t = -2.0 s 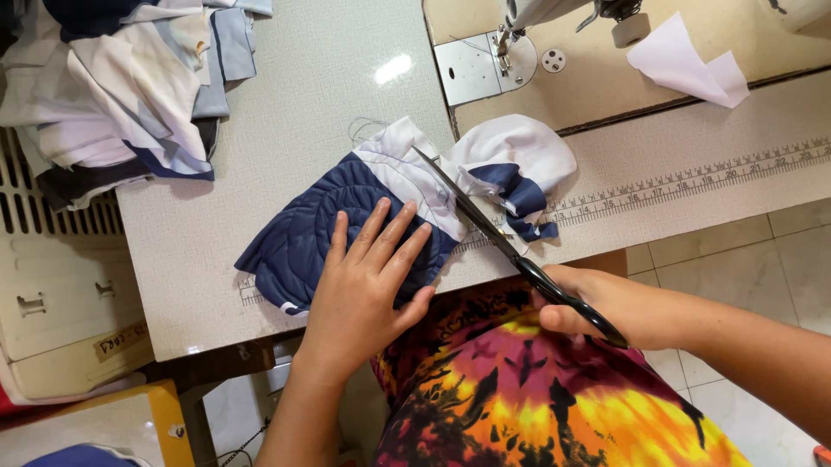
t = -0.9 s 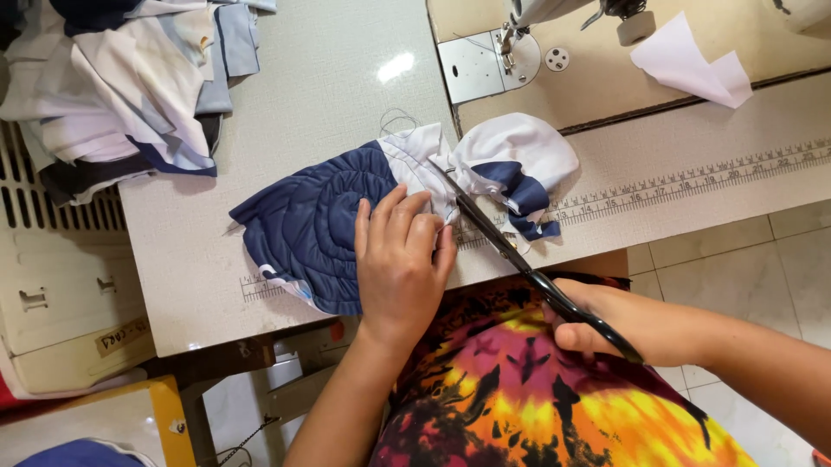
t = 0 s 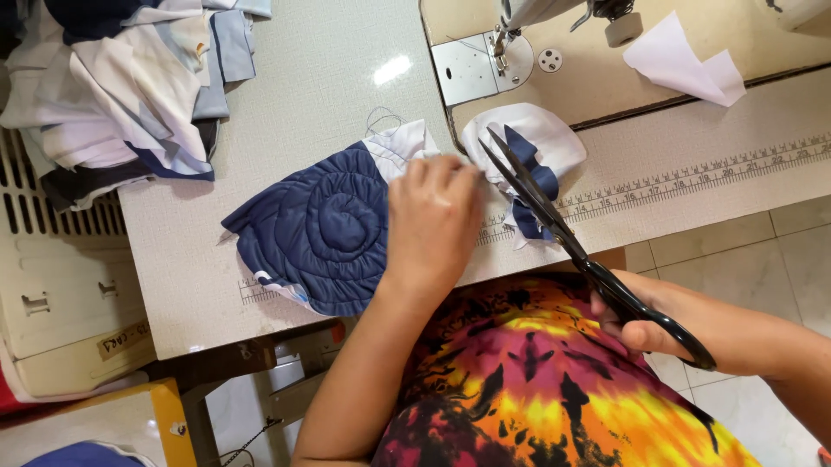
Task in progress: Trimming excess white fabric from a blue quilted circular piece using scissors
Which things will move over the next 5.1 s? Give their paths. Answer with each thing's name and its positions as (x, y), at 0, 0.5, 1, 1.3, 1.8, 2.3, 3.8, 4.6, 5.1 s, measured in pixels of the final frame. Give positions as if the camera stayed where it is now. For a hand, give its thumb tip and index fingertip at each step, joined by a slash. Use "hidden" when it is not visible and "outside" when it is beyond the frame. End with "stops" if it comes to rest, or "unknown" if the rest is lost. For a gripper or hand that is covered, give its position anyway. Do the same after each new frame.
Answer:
black tailor scissors: (582, 259) (567, 299) (511, 267) (510, 262) (514, 261) (519, 257) (526, 263) (521, 247) (521, 250)
navy and white quilted round piece: (340, 221) (343, 223) (352, 221) (352, 225) (356, 223) (366, 217) (374, 219) (382, 218) (383, 216)
left hand: (480, 194)/(478, 176) (436, 217)/(426, 217) (448, 228)/(453, 224) (446, 230)/(453, 231) (446, 231)/(455, 229) (456, 240)/(463, 239) (457, 257)/(464, 252) (471, 268)/(474, 264) (471, 267)/(472, 264)
right hand: (632, 331)/(596, 319) (626, 363)/(620, 357) (534, 322)/(543, 324) (525, 314)/(538, 326) (530, 312)/(553, 323) (536, 302)/(547, 318) (555, 326)/(554, 318) (544, 294)/(554, 311) (538, 299)/(553, 310)

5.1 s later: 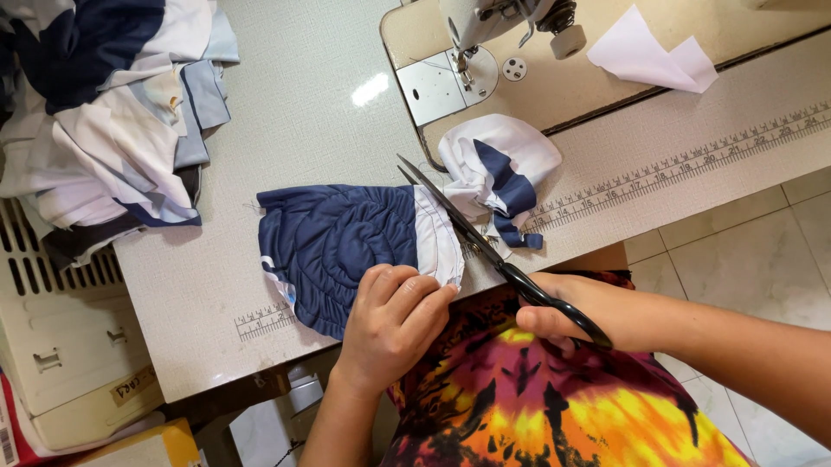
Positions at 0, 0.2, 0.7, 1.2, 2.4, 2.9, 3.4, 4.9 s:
black tailor scissors: (503, 267) (505, 265) (535, 261) (689, 204) hidden hidden hidden (648, 285)
navy and white quilted round piece: (356, 253) (355, 252) (350, 253) (347, 261) (352, 229) (381, 214) (385, 217) (408, 221)
large white and navy fabric offcut: (503, 170) (503, 170) (503, 170) (581, 136) hidden hidden hidden (630, 72)
white angular fabric scrap: (649, 56) (649, 56) (649, 56) (649, 56) hidden hidden hidden (736, 10)
left hand: (449, 294)/(450, 291) (448, 293)/(451, 289) (435, 299)/(438, 294) (511, 283)/(457, 215) (474, 270)/(432, 207) (371, 189)/(320, 149) (454, 244)/(432, 165) (489, 174)/(485, 183)
right hand: (521, 318)/(542, 324) (526, 315)/(549, 323) (563, 309)/(565, 311) (689, 283)/(698, 260) unknown

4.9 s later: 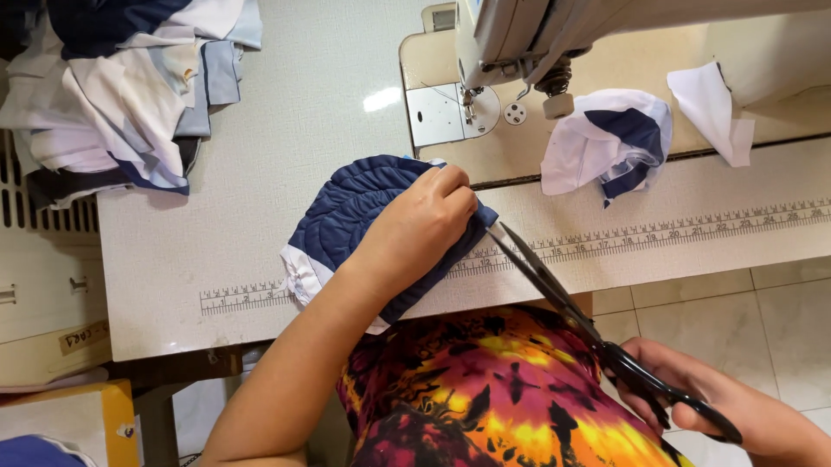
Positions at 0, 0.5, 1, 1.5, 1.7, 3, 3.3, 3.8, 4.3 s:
black tailor scissors: (593, 340) (541, 302) (555, 279) (604, 346) (566, 324) (545, 320) stops
navy and white quilted round piece: (384, 233) (386, 234) (386, 239) (385, 240) (386, 239) (404, 248) (404, 248) (411, 249) (413, 252)
left hand: (468, 207)/(463, 214) (471, 219)/(464, 224) (505, 284)/(495, 284) (477, 251)/(470, 226) (474, 244)/(478, 238) (490, 275)/(499, 270) (492, 281)/(497, 278) (497, 293)/(501, 286) (498, 296)/(501, 292)
right hand: (677, 408)/(620, 377) (656, 354)/(565, 355) (650, 345)/(577, 344) (664, 410)/(620, 388) (631, 397)/(584, 368) (596, 399)/(561, 378) (596, 397)/(552, 369) (584, 388)/(564, 372) (594, 390)/(566, 375)

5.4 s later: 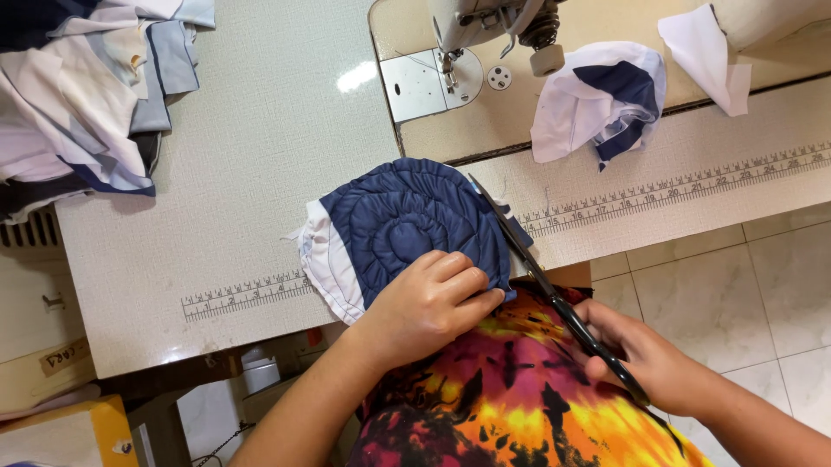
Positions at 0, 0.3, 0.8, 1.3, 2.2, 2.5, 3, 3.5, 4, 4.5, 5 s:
black tailor scissors: (554, 296) (545, 287) (547, 287) (551, 296) (612, 305) (696, 235) (688, 94) (711, 38) stops
navy and white quilted round piece: (406, 239) (409, 239) (407, 240) (408, 243) (391, 249) (397, 253) (396, 138) (392, 160) (427, 209) (427, 199) (455, 185)
large white and navy fabric offcut: (601, 100) (601, 100) (601, 100) (601, 100) (601, 100) (601, 100) (632, 70) (639, 41) stops
small navy and white fabric strip: (515, 227) (515, 227) (515, 227) (515, 227) (555, 208) (614, 155) (617, 149) (623, 148) stops
left hand: (492, 297)/(497, 292) (493, 309)/(497, 303) (484, 314)/(492, 305) (484, 321)/(490, 315) (442, 333)/(444, 269) (399, 317)/(446, 269) (397, 206)/(434, 148) (483, 201)/(482, 134) (432, 239)/(427, 186) (380, 163)/(351, 140) (355, 181)/(362, 166)
right hand: (583, 362)/(566, 340) (574, 354)/(562, 333) (571, 359)/(576, 342) (593, 357)/(561, 341) (662, 386)/(651, 342) (724, 306)/(711, 271) (699, 186)/(749, 145) (698, 131)/(750, 69) (493, 251)/(478, 207) (475, 137)/(490, 103) (530, 196)/(547, 161)

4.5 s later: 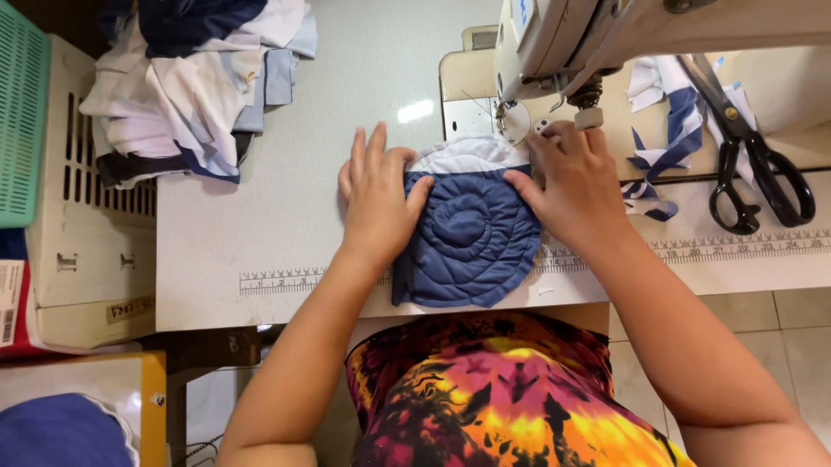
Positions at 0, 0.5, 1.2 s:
navy and white quilted round piece: (465, 221) (498, 202) (460, 214)
left hand: (430, 183)/(409, 161) (424, 185)/(435, 172) (404, 209)/(395, 181)
right hand: (515, 174)/(533, 147) (558, 224)/(576, 196) (517, 270)/(489, 267)

